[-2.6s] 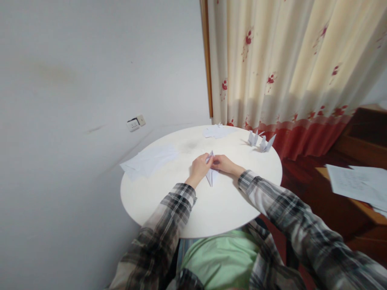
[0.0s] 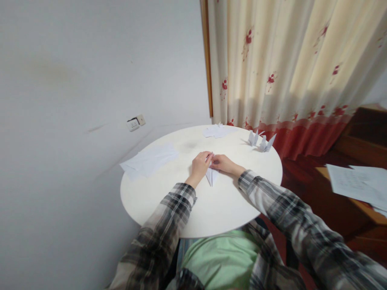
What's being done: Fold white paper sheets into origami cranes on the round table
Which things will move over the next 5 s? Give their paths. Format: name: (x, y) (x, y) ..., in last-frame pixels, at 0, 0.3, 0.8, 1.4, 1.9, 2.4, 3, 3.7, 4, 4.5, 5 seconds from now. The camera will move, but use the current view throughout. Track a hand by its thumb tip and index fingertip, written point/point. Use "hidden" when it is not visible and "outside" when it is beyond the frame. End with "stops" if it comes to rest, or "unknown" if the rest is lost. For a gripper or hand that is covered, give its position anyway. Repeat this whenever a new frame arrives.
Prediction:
left hand: (212, 156)/(212, 155) (212, 156)/(212, 155) (212, 156)/(213, 155) (212, 156)/(212, 155) (212, 156)/(212, 156) (211, 155)/(212, 156) (211, 155)/(212, 156) (211, 155)/(211, 159) (211, 155)/(211, 159) (210, 155)/(210, 154) (209, 155)/(209, 148)

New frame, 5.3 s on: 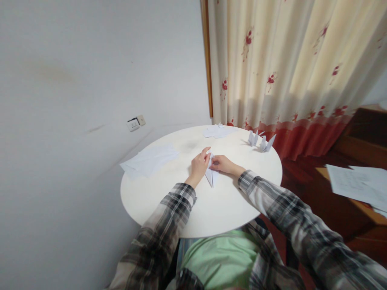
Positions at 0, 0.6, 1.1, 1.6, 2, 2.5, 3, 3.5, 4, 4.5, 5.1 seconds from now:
left hand: (209, 155)/(210, 148) (209, 155)/(208, 148) (209, 155)/(208, 150) (209, 155)/(208, 149) (211, 158)/(208, 149) (211, 159)/(210, 158) (211, 162)/(211, 159) (210, 163)/(211, 160) (210, 162)/(210, 160) (212, 159)/(209, 161) (210, 157)/(208, 161)
right hand: (211, 168)/(212, 168) (211, 168)/(212, 168) (211, 168)/(212, 168) (211, 167)/(212, 168) (211, 166)/(212, 168) (213, 163)/(214, 164) (215, 161)/(216, 159) (216, 161)/(217, 152) (216, 162)/(215, 155) (214, 164)/(213, 158) (212, 165)/(212, 160)

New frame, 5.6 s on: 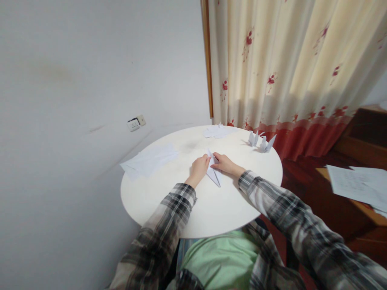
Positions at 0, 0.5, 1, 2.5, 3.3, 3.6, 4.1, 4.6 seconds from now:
partly folded white paper crane: (212, 168) (212, 168) (212, 163) (212, 163) (212, 163) stops
left hand: (210, 158)/(208, 160) (209, 157)/(207, 160) (211, 158)/(208, 163) (208, 160)/(209, 158) (207, 160)/(210, 156) (205, 159)/(209, 156) (207, 156)/(211, 153) (207, 156)/(210, 151)
right hand: (212, 167)/(212, 160) (212, 166)/(212, 160) (214, 160)/(215, 159) (217, 160)/(216, 156) (217, 160)/(216, 154) (218, 159)/(218, 154) (216, 156)/(219, 157) (216, 155)/(218, 157)

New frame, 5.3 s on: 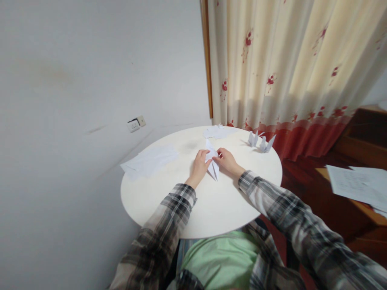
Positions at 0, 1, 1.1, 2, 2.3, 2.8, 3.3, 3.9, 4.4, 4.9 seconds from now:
partly folded white paper crane: (211, 160) (211, 160) (211, 160) (209, 161) (210, 161) (209, 161) (212, 165) (213, 167) stops
left hand: (210, 159)/(211, 152) (209, 157)/(208, 155) (210, 158)/(208, 156) (212, 159)/(208, 157) (212, 160)/(209, 158) (208, 155)/(207, 160) (212, 158)/(210, 162) (216, 163)/(215, 165) stops

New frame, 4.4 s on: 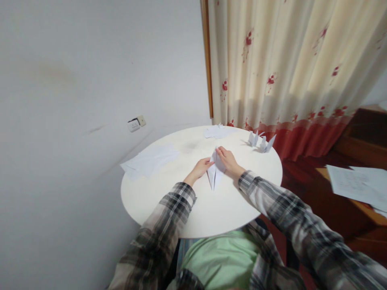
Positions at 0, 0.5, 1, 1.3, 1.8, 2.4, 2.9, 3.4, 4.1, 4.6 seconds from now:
partly folded white paper crane: (214, 167) (214, 168) (213, 168) (208, 162) (206, 164) (206, 164) (206, 166) (206, 163) (212, 160) (211, 160)
left hand: (217, 164)/(215, 165) (216, 164)/(216, 165) (215, 164)/(215, 164) (206, 157)/(205, 157) (205, 161)/(203, 153) (203, 161)/(204, 154) (207, 163)/(205, 154) (203, 155)/(204, 151) (212, 164)/(215, 161) (211, 164)/(214, 163)
right hand: (216, 151)/(215, 154) (217, 151)/(216, 154) (218, 152)/(218, 151) (215, 160)/(214, 155) (213, 162)/(211, 158) (215, 163)/(209, 162) (213, 166)/(210, 167) (214, 165)/(211, 165) stops

